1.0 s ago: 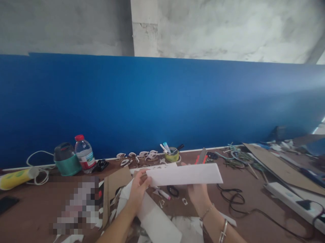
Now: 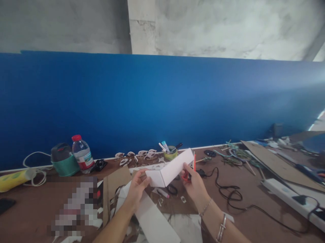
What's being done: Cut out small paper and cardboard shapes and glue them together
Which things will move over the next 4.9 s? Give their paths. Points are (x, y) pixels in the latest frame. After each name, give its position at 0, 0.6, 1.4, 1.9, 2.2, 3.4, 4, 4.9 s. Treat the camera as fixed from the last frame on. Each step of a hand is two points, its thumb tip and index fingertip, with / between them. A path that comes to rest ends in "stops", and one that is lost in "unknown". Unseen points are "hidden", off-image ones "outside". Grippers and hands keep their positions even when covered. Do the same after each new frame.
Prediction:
red utility knife: (194, 164) (192, 180) (168, 177) (167, 180) (173, 174) (186, 168) (185, 169) (183, 169)
long white foam board strip: (171, 169) (172, 174) (164, 167) stops
small white foam board piece: hidden (148, 171) (142, 169) (144, 170) (147, 169) (148, 171) (150, 173) (155, 176)
left hand: (151, 177)/(149, 171) (147, 173)/(143, 169) (141, 173)/(134, 166) (146, 174)/(142, 169) (147, 172)/(146, 170) (146, 173)/(143, 168) (147, 175)/(142, 165) (151, 176)/(149, 167)
right hand: (184, 164)/(186, 163) (175, 178)/(177, 174) (170, 180)/(170, 179) (166, 184)/(165, 183) (169, 178)/(170, 175) (195, 163)/(181, 168) (189, 162)/(188, 178) (175, 172)/(178, 162)

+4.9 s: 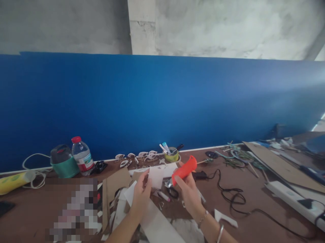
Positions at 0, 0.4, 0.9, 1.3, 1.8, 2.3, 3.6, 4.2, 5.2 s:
red utility knife: (184, 171) (184, 175) (182, 179) (181, 181) (179, 184) (180, 185) (179, 183) (180, 180) (184, 176)
small white foam board piece: (156, 178) (158, 177) (158, 180) (159, 182) (158, 183) (159, 182) stops
left hand: (151, 178)/(149, 169) (154, 182)/(152, 173) (152, 181)/(153, 171) (153, 181)/(153, 174) (153, 184)/(155, 172) (154, 183)/(157, 173) stops
right hand: (176, 174)/(180, 164) (170, 178)/(175, 176) (167, 181)/(169, 181) (168, 182)/(167, 184) (165, 185)/(166, 186) (165, 187)/(166, 187) (167, 185)/(167, 188) (167, 183)/(167, 186) (170, 179)/(170, 182)

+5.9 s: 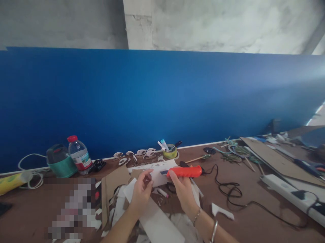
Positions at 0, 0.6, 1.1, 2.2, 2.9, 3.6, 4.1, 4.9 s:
red utility knife: (184, 172) (186, 171) (188, 167) (184, 186) (183, 192) stops
right hand: (171, 171)/(171, 173) (173, 169)/(173, 169) (173, 168)/(174, 172) (165, 180)/(166, 175) (164, 183)/(162, 179) stops

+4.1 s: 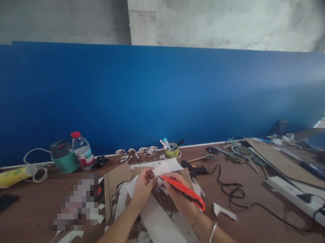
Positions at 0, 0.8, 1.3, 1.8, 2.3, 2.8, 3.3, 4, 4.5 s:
red utility knife: (183, 190) (183, 189) (183, 188) (184, 185) (184, 184) (184, 183) (184, 185) (182, 178) (183, 179)

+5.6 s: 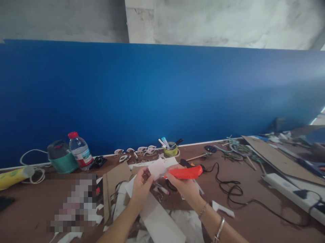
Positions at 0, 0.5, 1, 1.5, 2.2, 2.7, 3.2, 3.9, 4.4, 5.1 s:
red utility knife: (184, 173) (184, 172) (184, 171) (184, 170) (184, 170) (185, 169) (184, 169) (185, 169) (188, 167) (199, 169)
small white foam board piece: (157, 169) (159, 172) (159, 173) (160, 174) (160, 175) (160, 176) (161, 177) (161, 179) (162, 181) (161, 181)
left hand: (155, 174)/(153, 169) (156, 176)/(154, 167) (155, 177)/(154, 167) (156, 177)/(155, 167) (156, 177)/(155, 167) (155, 177)/(156, 167) stops
right hand: (169, 175)/(170, 175) (171, 176)/(170, 177) (171, 177)/(171, 178) (171, 177)/(171, 179) (172, 177)/(171, 179) (173, 176)/(173, 178) (173, 177)/(173, 179) (174, 177)/(173, 179) (177, 176)/(177, 178) (183, 162)/(181, 160)

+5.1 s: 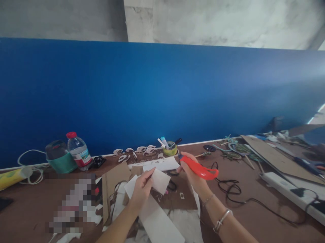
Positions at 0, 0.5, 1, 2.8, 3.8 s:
red utility knife: (198, 168) (190, 175) (188, 174) (186, 172) (183, 172)
small white foam board piece: (160, 181) (162, 175) (160, 176) (162, 187) (160, 182)
left hand: (153, 177)/(157, 168) (160, 179)/(159, 173) (159, 178)/(160, 174) (162, 184)/(166, 180) (163, 187)/(165, 182)
right hand: (182, 162)/(180, 159) (171, 171)/(172, 164) (169, 172)/(172, 161) (169, 174)/(168, 164) (168, 174)/(168, 163)

